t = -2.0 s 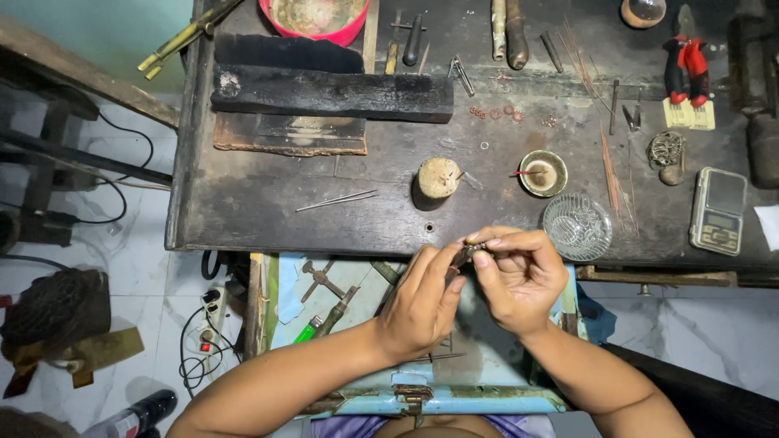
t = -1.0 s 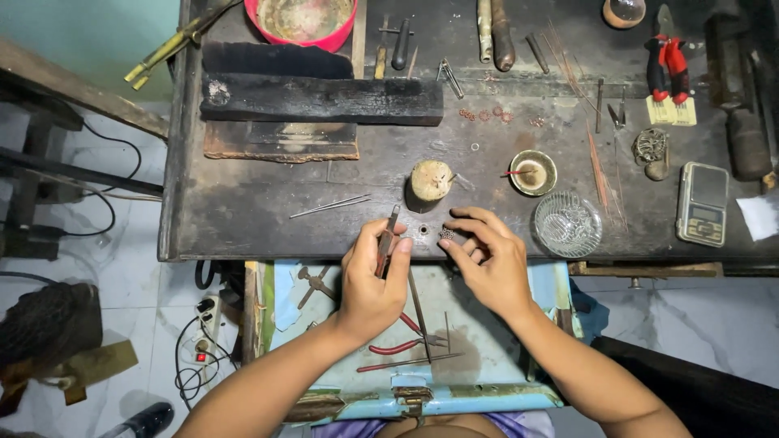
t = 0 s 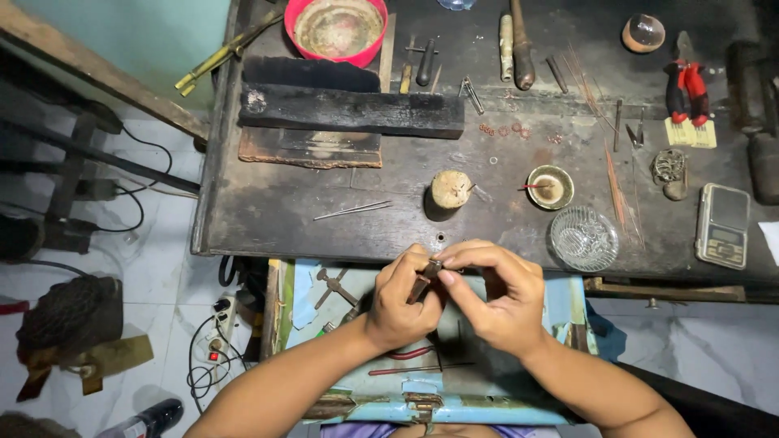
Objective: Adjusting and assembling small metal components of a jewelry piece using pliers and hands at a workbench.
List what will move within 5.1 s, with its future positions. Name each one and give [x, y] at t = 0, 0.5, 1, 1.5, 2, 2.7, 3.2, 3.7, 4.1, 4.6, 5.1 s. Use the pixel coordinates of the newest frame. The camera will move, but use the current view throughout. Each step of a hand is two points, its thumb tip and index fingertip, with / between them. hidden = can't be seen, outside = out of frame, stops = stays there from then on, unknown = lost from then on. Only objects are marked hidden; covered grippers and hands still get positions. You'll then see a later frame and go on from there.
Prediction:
small pliers with one pinkish grip: [421, 282] [432, 300] [430, 309] [428, 313] [425, 301] [423, 305] [427, 311] [426, 312] [420, 304] [430, 289] [427, 286]
thin metal wire: hidden [474, 283] [462, 308] [456, 309] [457, 290] [453, 286] [460, 289] [460, 292] [449, 288] [459, 282] [456, 277]
left hand: [439, 269]/[435, 280] [452, 295]/[445, 297] [452, 313]/[449, 312] [461, 332]/[443, 321] [452, 316]/[451, 306] [448, 319]/[437, 316] [453, 326]/[441, 324] [452, 331]/[442, 326] [442, 320]/[434, 315] [448, 300]/[460, 305] [449, 283]/[452, 306]
right hand: [436, 268]/[443, 265] [468, 293]/[488, 275] [470, 311]/[486, 292] [466, 323]/[483, 310] [465, 305]/[484, 292] [455, 315]/[481, 294] [461, 321]/[487, 308] [461, 323]/[487, 311] [459, 322]/[478, 296] [470, 291]/[484, 281] [463, 284]/[475, 269]

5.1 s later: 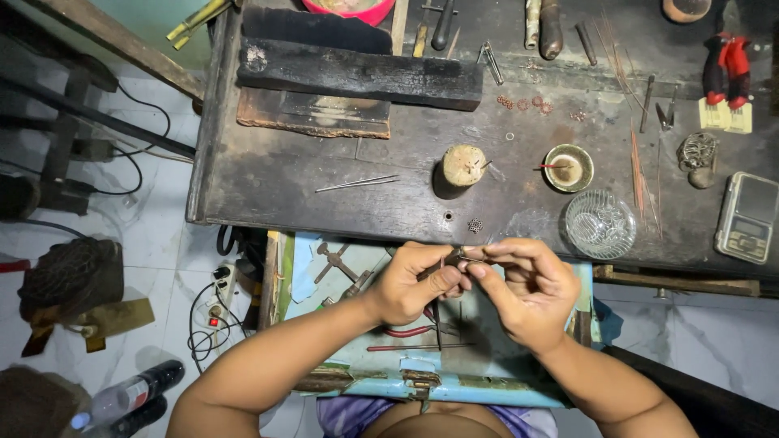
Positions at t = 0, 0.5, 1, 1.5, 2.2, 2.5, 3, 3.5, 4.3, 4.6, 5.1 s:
small pliers with one pinkish grip: [436, 266] [437, 264] [440, 265] [445, 264] [363, 220] stops
thin metal wire: [467, 258] [465, 256] [468, 256] [473, 251] [509, 209] [506, 202] [508, 196] [503, 197] [504, 195] [503, 200] [519, 199]
left hand: [461, 264]/[461, 289] [457, 263]/[460, 287] [465, 265]/[467, 291] [469, 258]/[466, 287] [395, 258]/[397, 254] [405, 281]/[402, 274] [420, 270]/[422, 257] [432, 259]/[437, 253] [464, 323]/[472, 264] [462, 321]/[464, 252] [425, 300]/[442, 281]
right hand: [474, 266]/[488, 251] [474, 261]/[487, 242] [479, 258]/[487, 247] [480, 257]/[495, 243] [512, 214]/[527, 200] [506, 207]/[522, 193] [510, 200]/[526, 184] [505, 202]/[519, 185] [505, 200]/[517, 182] [504, 206]/[518, 186] [519, 204]/[533, 188]

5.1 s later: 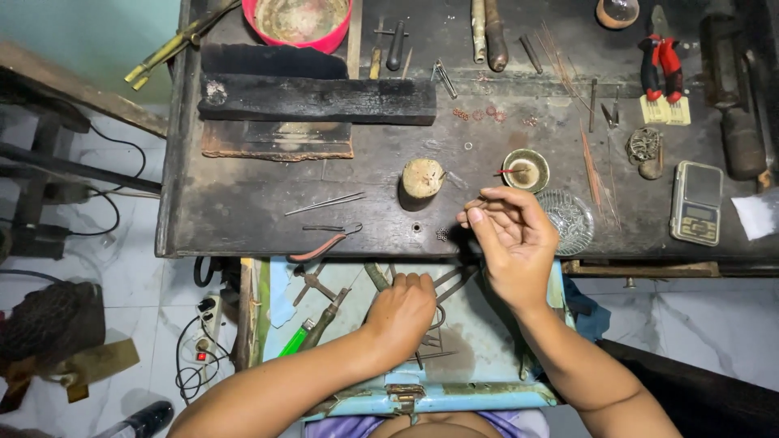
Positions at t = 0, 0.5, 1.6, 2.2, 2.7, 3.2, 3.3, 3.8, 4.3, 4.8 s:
dark metal shears with loop handles: [441, 290] [442, 302] [440, 275] stops
thin metal wire: [473, 208] [516, 200] [483, 219] [478, 221] [476, 224] [474, 222] [474, 221] stops
left hand: [405, 313]/[420, 293] [418, 345]/[411, 309] [422, 316]/[435, 278] [422, 315]/[438, 279] [418, 313]/[440, 281] [421, 311]/[440, 278] [421, 312]/[438, 281] [427, 318]/[437, 282] [429, 319]/[440, 288] [420, 309]/[437, 275]
right hand: [474, 213]/[485, 196] [520, 201]/[528, 182] [488, 225]/[497, 201] [478, 228]/[496, 206] [476, 230]/[492, 208] [475, 228]/[490, 208] [478, 227]/[492, 209] [478, 225]/[494, 209] [479, 226]/[493, 206] [476, 219]/[484, 205]

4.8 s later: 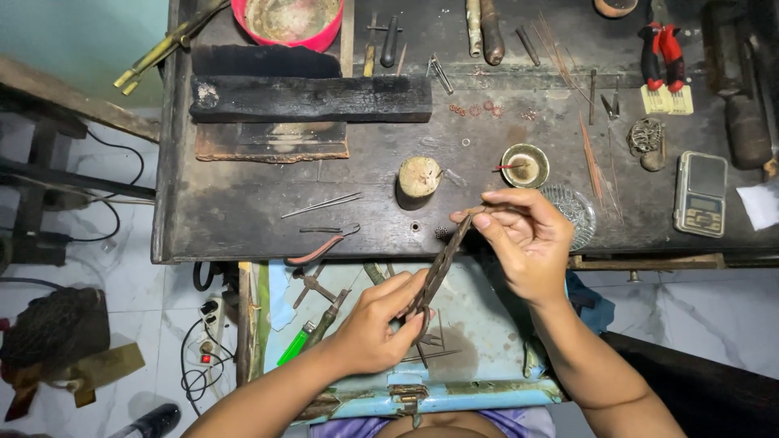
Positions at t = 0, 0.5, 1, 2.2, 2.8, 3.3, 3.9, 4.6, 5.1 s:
small pliers with one pinkish grip: [323, 241] [323, 241] [323, 241] [323, 241] [323, 241] [323, 241] [326, 233] [423, 240] [419, 261]
dark metal shears with loop handles: [438, 273] [435, 272] [399, 249] [416, 297] stops
thin metal wire: [476, 213] [471, 213] [460, 207] [458, 226] [468, 244] [467, 231] [477, 223] [451, 232] hidden
left hand: [422, 310]/[439, 275] [420, 307]/[428, 270] [388, 286]/[395, 255] [398, 321]/[400, 297] [405, 298]/[403, 284] [403, 288]/[403, 280] [344, 240]/[337, 225] [435, 244]/[452, 229] [427, 263]/[438, 237]
right hand: [478, 217]/[486, 202] [473, 217]/[472, 214] [462, 214]/[464, 198] [461, 232]/[453, 198] [473, 248]/[460, 213] [473, 231]/[472, 228] [485, 222]/[482, 216] [459, 233]/[461, 226] [445, 244]/[445, 229]

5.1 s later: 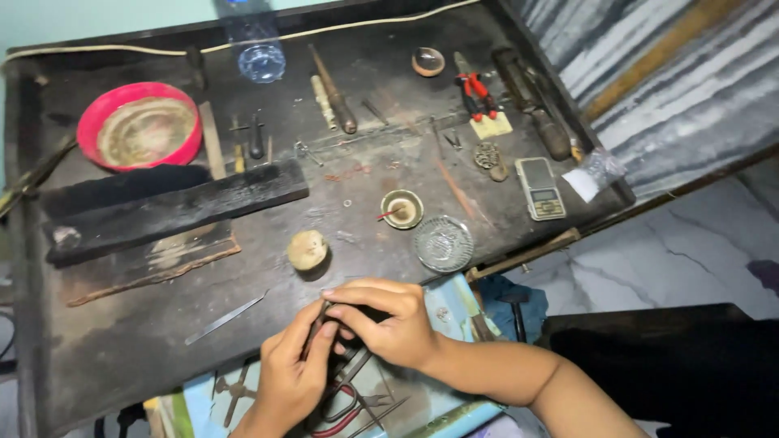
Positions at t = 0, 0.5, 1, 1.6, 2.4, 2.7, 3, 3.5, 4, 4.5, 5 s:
small pliers with one pinkish grip: [315, 330] [316, 333] [311, 346] [315, 348] [312, 361] [311, 362] [310, 364] [308, 336] [317, 330] [325, 323] [330, 325]
thin metal wire: hidden hidden hidden hidden [339, 347] [340, 347] [341, 349] [337, 317] stops
left hand: [330, 327]/[333, 299] [326, 332]/[327, 305] [327, 340]/[326, 320] [339, 332]/[340, 334] [325, 352]/[332, 349] [327, 352]/[334, 351] [327, 352]/[334, 353] [320, 334]/[334, 328] [323, 333]/[337, 313] [336, 329]/[351, 331] [342, 330]/[353, 337]
right hand: [333, 305]/[327, 293] [332, 313]/[332, 306] [332, 327]/[327, 317] [327, 344]/[326, 321] [339, 353]/[355, 337] [344, 353]/[360, 339] [349, 351]/[363, 339] [349, 318]/[362, 304] [339, 314]/[355, 303] [333, 314]/[345, 298] [332, 316]/[339, 303]

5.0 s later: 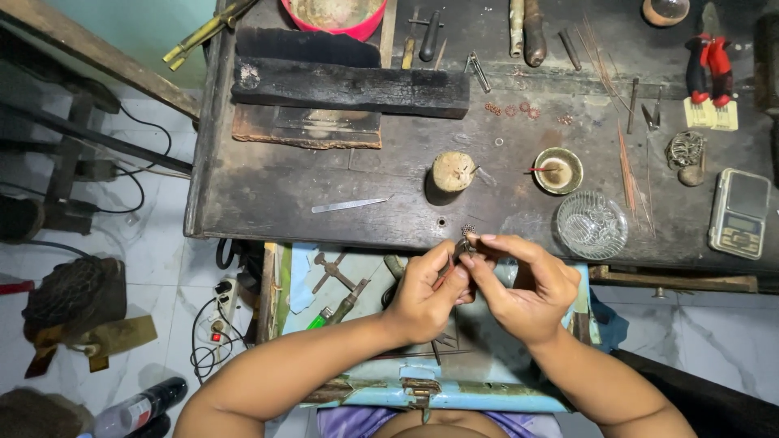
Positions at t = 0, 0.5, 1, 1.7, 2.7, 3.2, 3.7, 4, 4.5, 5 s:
small pliers with one pinkish grip: [456, 257] [458, 258] [459, 258] [459, 256] [362, 209] stops
small flower-shaped metal ornament: [467, 229] [467, 229] [467, 229] [467, 229] [467, 229] [467, 229] [467, 229] [461, 229] [459, 236] [455, 244]
thin metal wire: [469, 249] [470, 252] [470, 255] [473, 247] [457, 237] [461, 238] [437, 229] [442, 235] [443, 245] [445, 245]
left hand: [464, 267]/[472, 277] [465, 263]/[468, 286] [473, 265]/[473, 290] [464, 262]/[474, 277] [446, 238]/[447, 229] [444, 234]/[447, 231] [430, 232]/[434, 232] [439, 240]/[440, 241] [441, 247]/[443, 249] [442, 249]/[446, 251]
right hand: [472, 249]/[487, 240] [471, 257]/[480, 254] [468, 258]/[486, 244] [471, 252]/[483, 245] [468, 238]/[479, 224] [462, 244]/[472, 215] [471, 246]/[472, 209] [464, 236]/[460, 215] [465, 245]/[464, 221] [459, 248]/[462, 237]

